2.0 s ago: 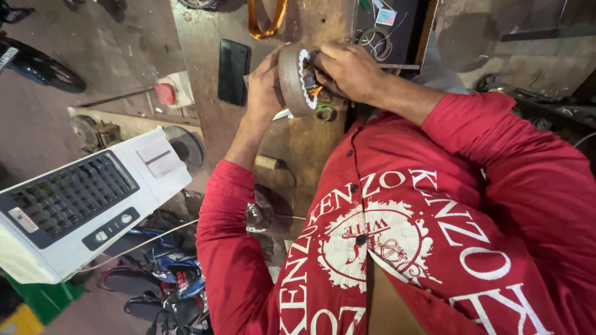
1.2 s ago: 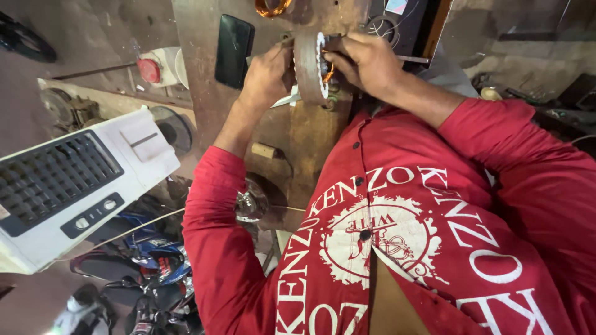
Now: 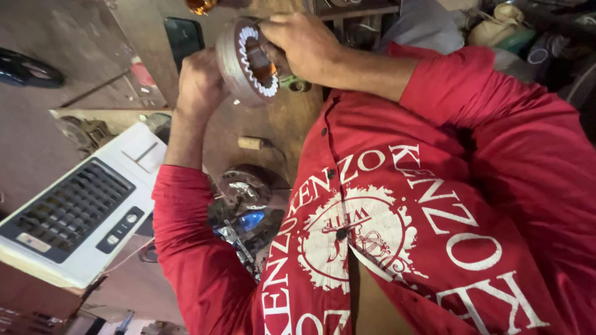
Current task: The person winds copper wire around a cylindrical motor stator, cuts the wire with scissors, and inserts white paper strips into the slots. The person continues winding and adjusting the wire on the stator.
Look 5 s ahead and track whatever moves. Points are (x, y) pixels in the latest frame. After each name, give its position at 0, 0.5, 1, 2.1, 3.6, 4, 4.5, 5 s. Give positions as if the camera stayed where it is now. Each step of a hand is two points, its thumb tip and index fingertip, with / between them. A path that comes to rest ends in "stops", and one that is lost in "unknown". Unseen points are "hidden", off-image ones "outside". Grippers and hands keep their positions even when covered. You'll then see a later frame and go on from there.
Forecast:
motor stator with copper winding: (248, 63) (249, 66) (253, 61) (258, 94) (240, 66) stops
green-handled scissors: (291, 84) (291, 84) (291, 84) hidden (295, 75) (299, 81) (314, 70) (303, 82)
white paper strip: hidden hidden hidden hidden (257, 79) (261, 74) (268, 69) (266, 64)
left hand: (240, 75)/(233, 69) (239, 49)/(228, 18) (242, 65)/(238, 38) (251, 97)/(233, 52) (265, 90)/(255, 90) (267, 82)/(256, 84) (270, 79)/(261, 80) (264, 74)/(259, 68)
right hand: (270, 52)/(273, 41) (272, 53)/(278, 39) (281, 53)/(286, 44) (284, 70)/(284, 63) (293, 111)/(280, 92) (309, 120)/(291, 101) (323, 103)/(306, 84) (302, 110)/(301, 92)

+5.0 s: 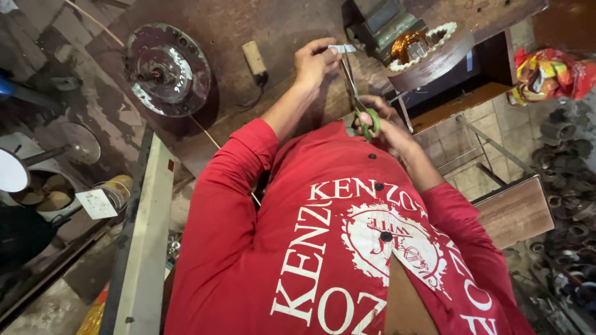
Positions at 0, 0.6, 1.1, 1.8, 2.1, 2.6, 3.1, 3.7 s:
green-handled scissors: (356, 97) (349, 93) (351, 92) (347, 93) (342, 87) (346, 89) (338, 89) (347, 72)
white paper strip: (342, 48) (341, 53) (341, 53) (324, 48) (325, 46) (340, 60) (326, 63) (335, 90)
left hand: (334, 50)/(333, 41) (332, 55)/(330, 48) (331, 55)/(330, 48) (320, 52)/(319, 44) (315, 53)/(314, 45) (329, 64)/(330, 56) (321, 64)/(321, 59) (329, 87)/(331, 76)
right hand: (362, 115)/(358, 102) (355, 113)/(353, 94) (355, 111)/(352, 94) (348, 121)/(350, 91) (341, 116)/(340, 81) (349, 112)/(348, 83) (337, 111)/(338, 84) (335, 99)/(339, 83)

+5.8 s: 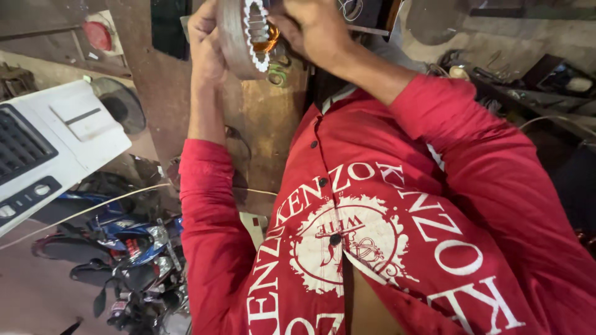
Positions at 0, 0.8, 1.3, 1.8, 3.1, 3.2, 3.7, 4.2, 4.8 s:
left hand: (229, 19)/(229, 0) (224, 16)/(229, 10) (225, 19)/(229, 2) (239, 44)/(247, 23) (234, 61)/(237, 35) (236, 62)/(236, 38) (258, 82)/(245, 66) (255, 81)/(251, 76) (239, 56)/(250, 10)
right hand: (268, 12)/(271, 8) (269, 12)/(280, 11) (268, 20)/(278, 7) (279, 52)/(275, 31) (300, 57)/(292, 46) (295, 65)/(281, 52) (274, 59)/(274, 39) (288, 51)/(290, 44) (288, 48)/(280, 20)

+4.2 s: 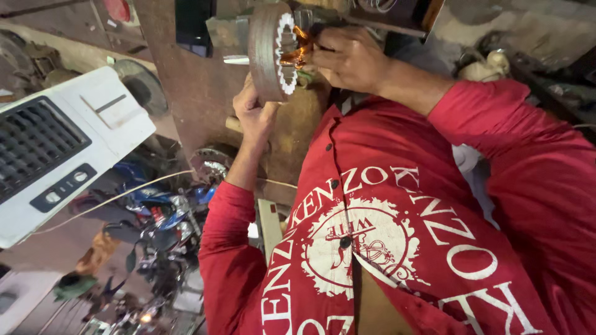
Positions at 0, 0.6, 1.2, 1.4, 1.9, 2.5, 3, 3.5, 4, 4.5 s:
motor stator with copper winding: (273, 51) (282, 47) (277, 48) (279, 46) (287, 39) (280, 39) (277, 37) (277, 38) (280, 42) (280, 48)
left hand: (279, 93)/(274, 88) (264, 70)/(276, 27) (274, 60)/(269, 34) (277, 60)/(274, 26) (283, 62)/(278, 9) (283, 66)/(282, 27) (278, 68)/(281, 33) (286, 70)/(282, 39) (288, 65)/(287, 32) (262, 64)/(280, 37)
right hand: (313, 67)/(316, 60) (314, 65)/(308, 39) (294, 70)/(290, 51) (307, 65)/(301, 53) (311, 61)/(311, 45) (307, 62)/(304, 44) (301, 57)/(300, 43) (306, 57)/(308, 42) (302, 57)/(304, 45) (303, 63)/(303, 51)

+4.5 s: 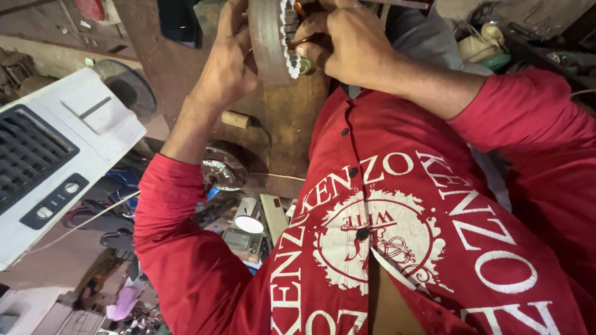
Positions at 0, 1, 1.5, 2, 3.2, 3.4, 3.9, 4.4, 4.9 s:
left hand: (256, 58)/(274, 27) (270, 64)/(275, 35) (265, 67)/(267, 64) (292, 104)/(278, 64) (294, 85)/(260, 47) (289, 95)/(285, 56) (228, 50)/(259, 28) (271, 48)/(266, 17) (272, 62)/(269, 24)
right hand: (301, 53)/(301, 40) (308, 58)/(310, 48) (309, 61)/(312, 49) (316, 74)/(298, 59) (316, 68)/(308, 46) (326, 65)/(325, 43) (293, 40)/(282, 28) (293, 52)/(293, 33) (300, 55)/(299, 43)

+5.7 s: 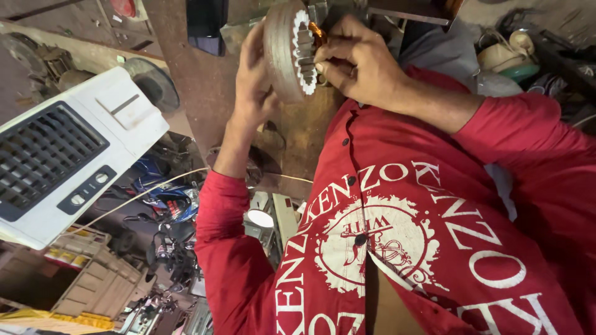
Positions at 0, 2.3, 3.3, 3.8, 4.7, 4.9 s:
motor stator with copper winding: (291, 52) (240, 158) stops
left hand: (286, 81)/(285, 47) (325, 193)/(265, 191) (315, 1)/outside (327, 46)/(330, 33) (325, 55)/(318, 41) (326, 67)/(318, 52)
right hand: (322, 70)/(319, 58) outside outside (319, 37)/(300, 28) (343, 16)/(326, 9) (342, 39)/(328, 30)

